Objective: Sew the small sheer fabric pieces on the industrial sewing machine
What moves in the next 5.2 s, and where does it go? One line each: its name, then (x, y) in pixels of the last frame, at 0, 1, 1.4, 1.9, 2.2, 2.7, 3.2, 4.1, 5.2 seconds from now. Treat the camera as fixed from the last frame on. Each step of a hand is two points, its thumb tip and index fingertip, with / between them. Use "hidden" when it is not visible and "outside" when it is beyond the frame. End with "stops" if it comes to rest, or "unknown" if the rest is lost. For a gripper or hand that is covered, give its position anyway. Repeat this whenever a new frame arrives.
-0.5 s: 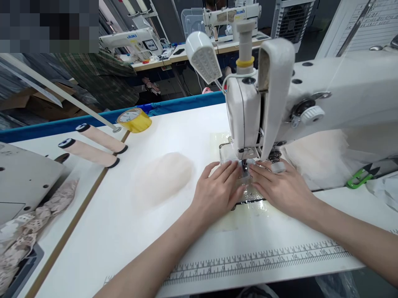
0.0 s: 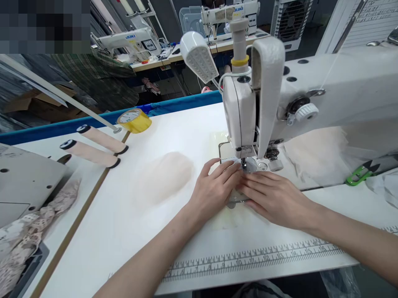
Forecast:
sheer pale pink fabric piece: (244, 172) (245, 169) (246, 170) (246, 171) (246, 171) (246, 170) (244, 170) (242, 172) (211, 280)
left hand: (234, 179)/(245, 173) (238, 186)/(247, 175) (239, 186)/(248, 175) (239, 188)/(250, 177) (239, 190)/(248, 178) (237, 185)/(248, 174) (237, 180)/(244, 168) (239, 182)/(244, 168) (219, 244)/(230, 208)
right hand: (248, 196)/(241, 188) (255, 178)/(255, 171) (254, 180)/(254, 172) (265, 181)/(252, 182) (263, 183)/(251, 182) (271, 180)/(250, 176) (270, 177)/(249, 175) (261, 182)/(247, 179) (226, 226)/(215, 226)

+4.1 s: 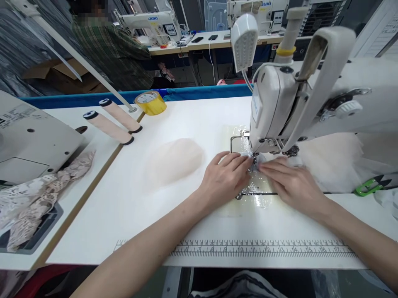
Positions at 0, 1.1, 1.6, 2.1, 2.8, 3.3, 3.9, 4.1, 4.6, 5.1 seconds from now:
sheer pale pink fabric piece: (256, 164) (237, 221) (156, 168) (175, 162) stops
sheer pale pink fabric piece: hidden hidden hidden hidden (329, 161) (307, 206) (266, 217) (266, 215) (267, 206) (268, 197)
left hand: (249, 174)/(255, 162) (233, 223)/(243, 194) (138, 143)/(150, 144) (160, 147)/(163, 137) (189, 160)/(199, 148) (309, 210)/(300, 181) (272, 213)/(254, 224) (271, 215)/(265, 206) (268, 202)/(268, 205) (265, 202)/(265, 214)
right hand: (270, 177)/(256, 173) (243, 207)/(230, 207) (176, 172)/(171, 144) (195, 163)/(184, 145) (326, 181)/(313, 176) (319, 199)/(313, 202) (271, 218)/(261, 206) (269, 200)/(258, 190) (270, 194)/(255, 179) (290, 185)/(284, 175)

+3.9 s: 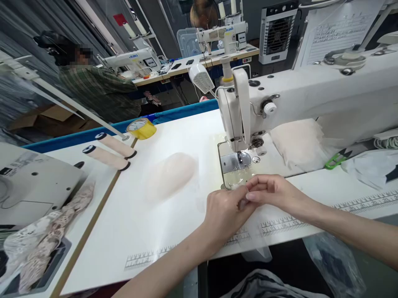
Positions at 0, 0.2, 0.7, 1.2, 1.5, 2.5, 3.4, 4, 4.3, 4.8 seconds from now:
sheer pale pink fabric piece: (250, 201) (251, 201) (250, 192) (251, 186) (242, 193) (248, 186) (250, 190) (247, 189) (245, 180) (248, 176)
left hand: (256, 198)/(244, 211) (256, 200)/(251, 194) (251, 190)/(252, 193) (245, 188)/(248, 198) (239, 183)/(233, 191) (243, 178)/(248, 179) (244, 183)/(249, 176) (243, 185)/(242, 191) (241, 181)/(244, 174) (246, 185)/(249, 176)
right hand: (248, 197)/(244, 193) (249, 186)/(242, 182) (248, 181)/(238, 173) (268, 172)/(263, 166) (254, 178)/(254, 180) (251, 176)/(246, 174) (262, 191)/(248, 196) (249, 180)/(247, 184) (245, 170)/(245, 173) (249, 165)/(243, 161)

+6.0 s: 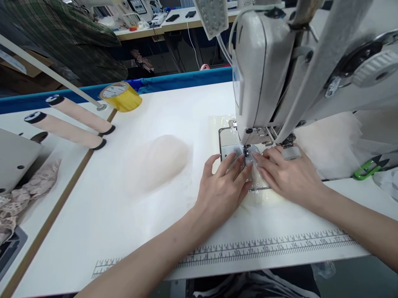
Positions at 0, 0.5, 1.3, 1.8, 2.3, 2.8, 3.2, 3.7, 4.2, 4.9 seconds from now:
sheer pale pink fabric piece: (253, 171) (255, 168) (252, 169) (252, 169) (253, 169) (259, 179) (256, 169) (256, 182) (253, 175) (249, 164)
left hand: (249, 180)/(254, 165) (249, 180)/(254, 165) (250, 179)/(254, 165) (249, 179)/(253, 164) (249, 177)/(254, 161) (242, 179)/(241, 186) (247, 171)/(245, 182) (250, 194)/(256, 188) (246, 192)/(255, 180) (244, 176)/(253, 167)
right hand: (261, 166)/(257, 156) (265, 163)/(262, 152) (258, 170)/(253, 156) (259, 168)/(254, 156) (262, 168)/(256, 159) (273, 179)/(274, 186) (271, 164)/(260, 161) (269, 185)/(263, 190) (267, 179)/(260, 185) (260, 167)/(253, 164)

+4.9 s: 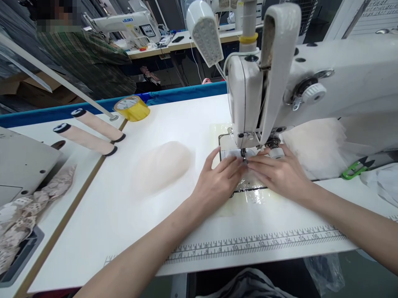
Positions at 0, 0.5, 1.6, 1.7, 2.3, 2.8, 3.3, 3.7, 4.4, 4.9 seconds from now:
left hand: (241, 176)/(249, 169) (243, 186)/(250, 173) (244, 178)/(247, 163) (244, 178)/(246, 163) (239, 173)/(241, 169) (236, 171)/(247, 165) (249, 184)/(250, 167) (250, 185)/(251, 167) (254, 201)/(252, 176) (247, 189)/(252, 172)
right hand: (255, 168)/(250, 166) (256, 174)/(248, 174) (255, 168)/(248, 160) (255, 168)/(248, 160) (255, 175)/(245, 168) (262, 171)/(252, 173) (255, 168)/(251, 164) (255, 170)/(250, 163) (261, 172)/(251, 174) (260, 180)/(251, 180)

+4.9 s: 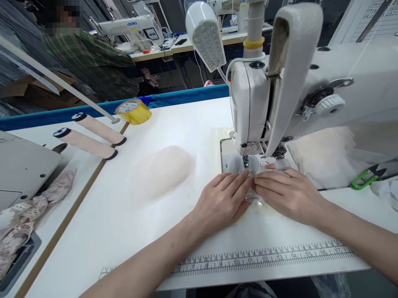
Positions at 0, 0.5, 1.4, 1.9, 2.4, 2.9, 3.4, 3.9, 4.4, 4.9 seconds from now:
sheer pale pink fabric piece: (251, 180) (249, 179) (250, 175) (247, 175) (247, 174) (247, 174) (246, 172) (246, 169) (245, 166) (250, 195)
left hand: (250, 198)/(255, 181) (243, 196)/(252, 183) (238, 180)/(247, 170) (242, 193)/(248, 181) (238, 188)/(248, 177) (242, 194)/(248, 183) (243, 191)/(247, 179) (246, 185)/(243, 167) (244, 182)/(241, 161) (248, 203)/(243, 194)
right hand: (263, 189)/(254, 189) (261, 192)/(253, 192) (264, 178)/(255, 176) (261, 187)/(253, 185) (262, 181)/(253, 179) (266, 183)/(254, 185) (267, 182)/(252, 180) (268, 174)/(250, 168) (266, 174)/(254, 168) (266, 194)/(257, 211)

